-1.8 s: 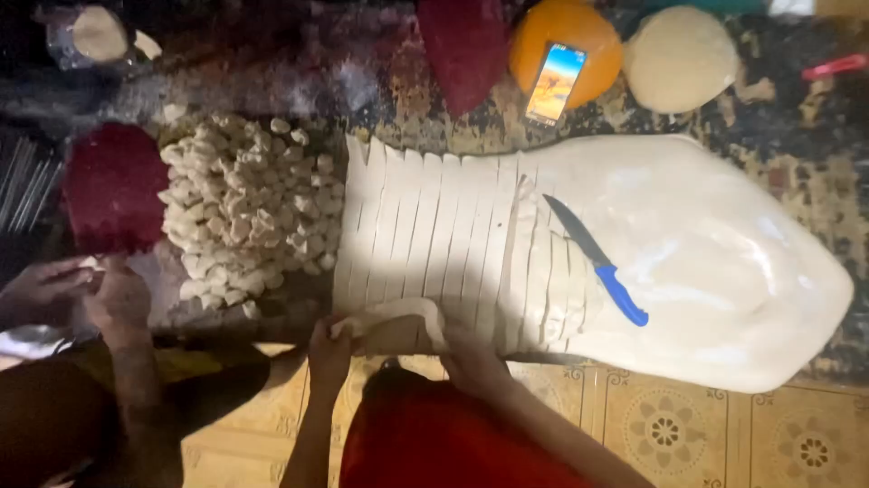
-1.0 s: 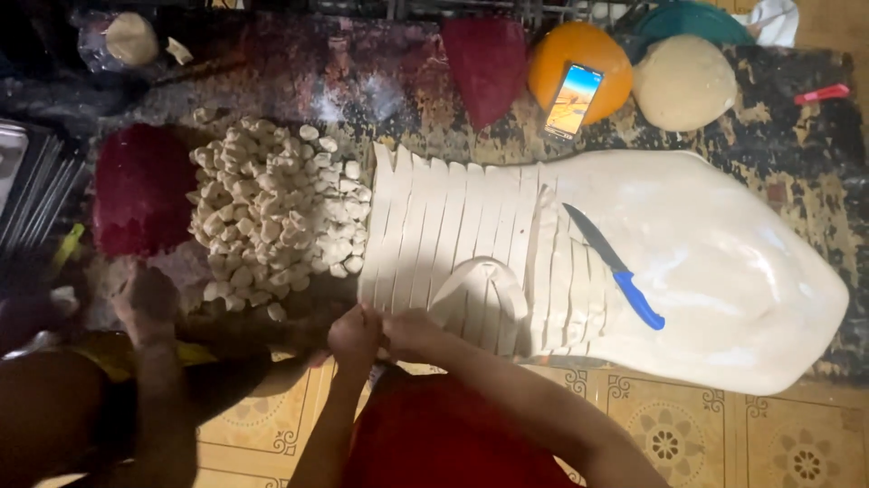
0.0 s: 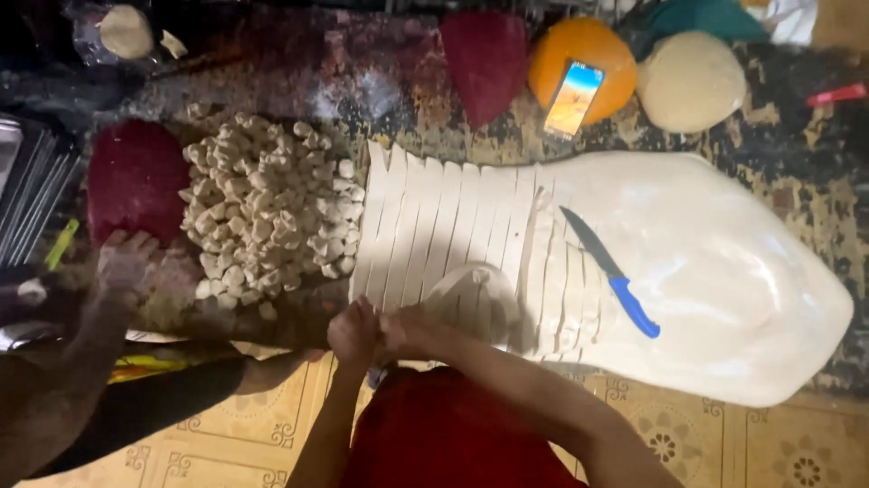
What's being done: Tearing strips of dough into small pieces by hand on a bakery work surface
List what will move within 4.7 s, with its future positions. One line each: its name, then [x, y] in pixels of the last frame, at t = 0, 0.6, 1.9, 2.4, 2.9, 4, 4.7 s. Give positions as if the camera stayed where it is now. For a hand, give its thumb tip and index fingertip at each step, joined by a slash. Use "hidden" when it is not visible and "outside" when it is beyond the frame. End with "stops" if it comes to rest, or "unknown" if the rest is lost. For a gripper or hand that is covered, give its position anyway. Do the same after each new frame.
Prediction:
long strip of white dough: [462, 275] [462, 279] [464, 284] [469, 281] [466, 292] [473, 297] [471, 303]
left hand: [364, 299]/[363, 320] [385, 315]/[378, 306] [346, 271]/[310, 245] [371, 300]/[363, 317] [392, 317]/[383, 310] [372, 304]/[360, 288] [367, 292]/[366, 309]
right hand: [373, 342]/[387, 328] [386, 306]/[382, 310] [362, 285]/[372, 291] [374, 322]/[389, 336] [381, 325]/[383, 310] [388, 347]/[389, 339] [374, 324]/[379, 299]

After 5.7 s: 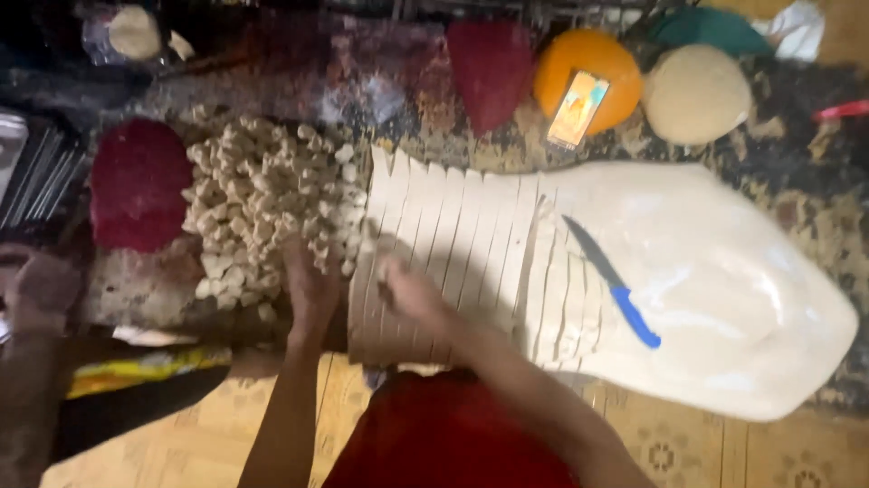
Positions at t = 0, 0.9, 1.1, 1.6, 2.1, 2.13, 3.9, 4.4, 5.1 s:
long strip of white dough: [475, 316] [473, 322] [473, 318] [441, 313] [471, 328] [472, 324] hidden [472, 325] [411, 322]
left hand: [330, 255]/[311, 247] [349, 254]/[324, 236] [389, 307]/[391, 299] [362, 268]/[360, 278] [396, 297]/[397, 316] [396, 295]/[396, 318] [390, 282]/[374, 261] [415, 289]/[407, 311] [407, 313]/[408, 315]
right hand: [386, 260]/[380, 296] [376, 286]/[371, 289] [385, 313]/[385, 289] [366, 320]/[371, 321] [395, 338]/[395, 310] [390, 342]/[393, 315] [408, 299]/[407, 288] [447, 332]/[436, 315] [403, 329]/[404, 308]

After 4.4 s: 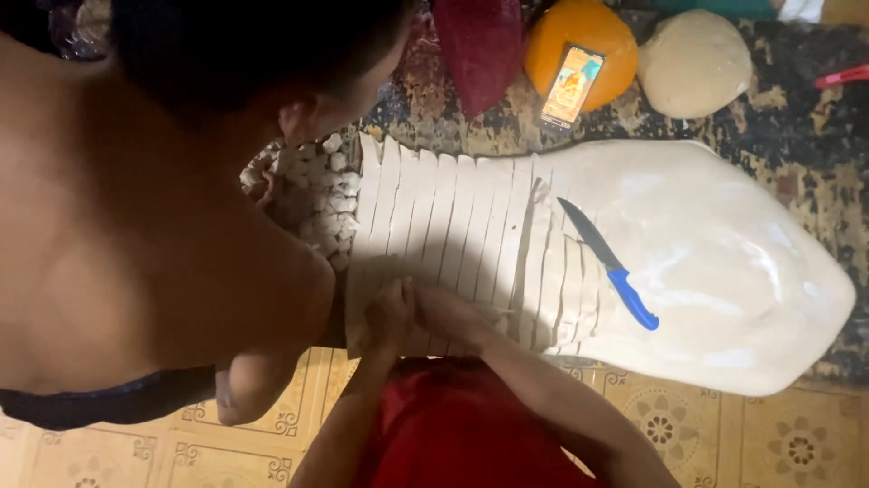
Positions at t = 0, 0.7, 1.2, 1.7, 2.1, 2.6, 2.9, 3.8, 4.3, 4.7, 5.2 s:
long strip of white dough: [468, 314] [407, 313] [409, 309] [406, 308] [402, 315] [399, 300] [405, 310] [404, 316] [401, 274] [388, 304] [371, 301]
left hand: [409, 280]/[403, 302] [402, 304]/[404, 306] [386, 262]/[387, 285] [403, 300]/[407, 302] [383, 270]/[383, 294] [405, 298]/[404, 299] [405, 285]/[400, 308] [402, 310]/[398, 311] [374, 288]/[352, 269] [393, 304]/[384, 296] [329, 254]/[283, 234]
right hand: [443, 322]/[432, 305] [399, 321]/[399, 299] [409, 324]/[413, 317] [408, 321]/[408, 300] [402, 339]/[410, 333] [408, 312]/[408, 293] [419, 324]/[419, 314] [410, 330]/[399, 294] [385, 286]/[387, 273] [388, 339]/[393, 294] [367, 324]/[367, 312]

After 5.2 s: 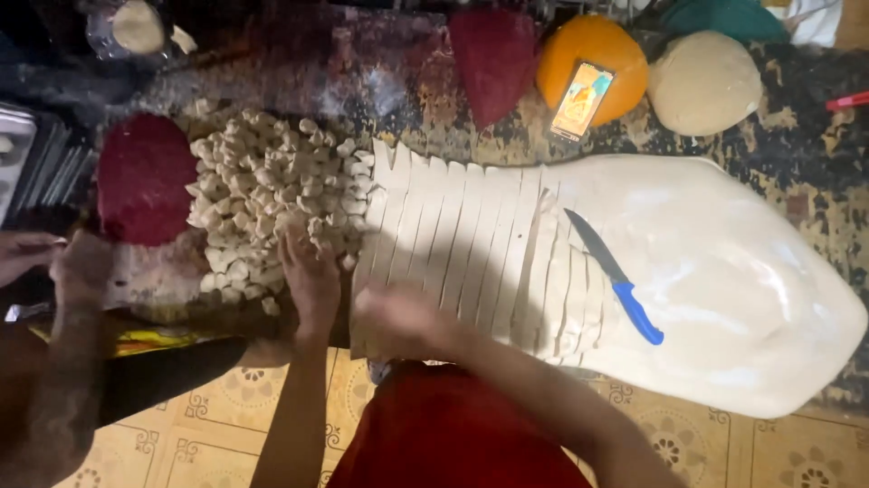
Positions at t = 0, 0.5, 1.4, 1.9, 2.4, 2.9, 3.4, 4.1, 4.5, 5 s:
long strip of white dough: [542, 274] [542, 274] [542, 274] [542, 274] [542, 264] [448, 301] [409, 319] [441, 282] [437, 283] [448, 289]
left hand: [334, 248]/[290, 225] [406, 309]/[401, 310] [439, 332]/[431, 332] [532, 292]/[521, 288] [561, 234]/[555, 222] [367, 346]/[367, 317] [362, 325]/[368, 315] [335, 331]/[338, 353] [308, 299]/[294, 297] [342, 336]/[346, 357]
right hand: [367, 317]/[368, 306] [391, 335]/[408, 313] [453, 313]/[461, 321] [580, 267]/[579, 258] [560, 261]/[572, 218] [506, 328]/[513, 316] [437, 354]/[438, 352] [355, 368]/[359, 356] [324, 366]/[326, 346] [355, 378]/[359, 356]

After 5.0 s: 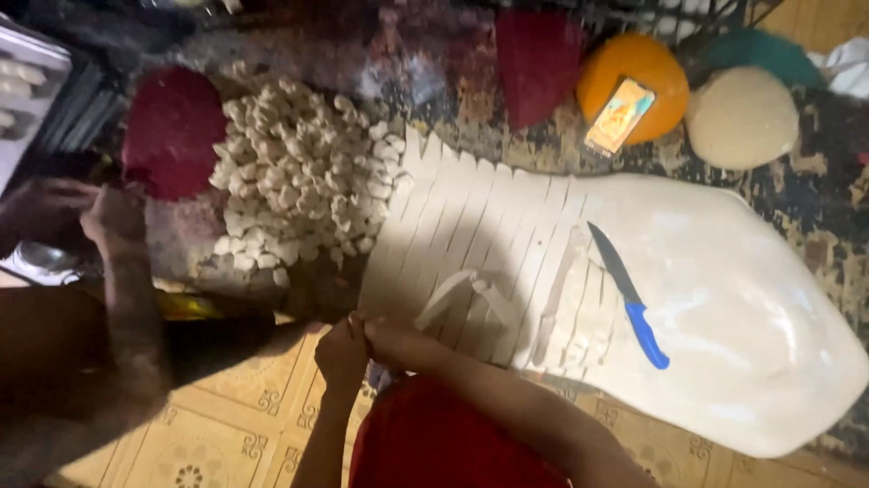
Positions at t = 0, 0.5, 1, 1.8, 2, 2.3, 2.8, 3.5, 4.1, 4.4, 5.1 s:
long strip of white dough: [462, 281] [461, 279] [461, 280] [469, 283] [459, 306] [468, 293] [457, 322] [459, 303] [464, 308] [460, 312] [374, 315]
left hand: [355, 314]/[356, 335] [366, 313]/[340, 284] [347, 299]/[350, 320] [352, 293]/[352, 316] [332, 281]/[322, 279] [372, 307]/[372, 317] [340, 278]/[327, 274] [340, 271]/[316, 258] [361, 291]/[360, 308] [359, 270]/[327, 244] [344, 263]/[339, 273]
right hand: [362, 357]/[368, 336] [360, 331]/[353, 305] [366, 344]/[362, 332] [380, 345]/[383, 336] [346, 328]/[352, 314] [373, 340]/[370, 315] [359, 307]/[360, 288] [364, 341]/[360, 313] [372, 346]/[382, 337] [366, 313]/[358, 291] [373, 329]/[370, 313]

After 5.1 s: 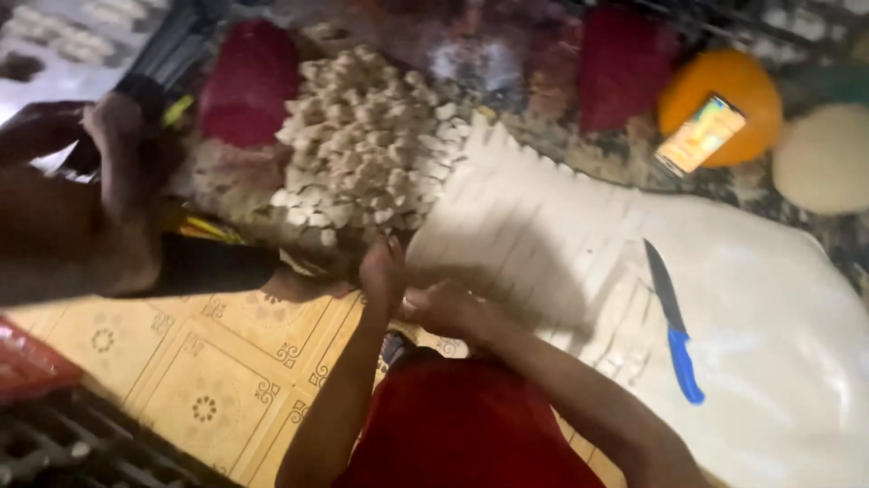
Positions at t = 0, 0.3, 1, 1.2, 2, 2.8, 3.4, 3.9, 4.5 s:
long strip of white dough: [411, 301] [427, 291] [426, 269] [434, 286] [425, 280] [419, 283] [419, 298] [426, 291] hidden
left hand: [396, 244]/[389, 253] [419, 289]/[416, 275] [416, 261]/[405, 239] [427, 276]/[421, 282] [417, 283]/[412, 291] [421, 295]/[414, 289] [404, 260]/[400, 279] [425, 301]/[421, 297] [391, 231]/[366, 206]
right hand: [414, 312]/[413, 297] [410, 311]/[414, 284] [418, 278]/[424, 266] [428, 311]/[437, 274] [421, 311]/[424, 277] [419, 300]/[420, 277] [424, 318]/[429, 298] [433, 322]/[426, 277] [390, 308]/[395, 284]

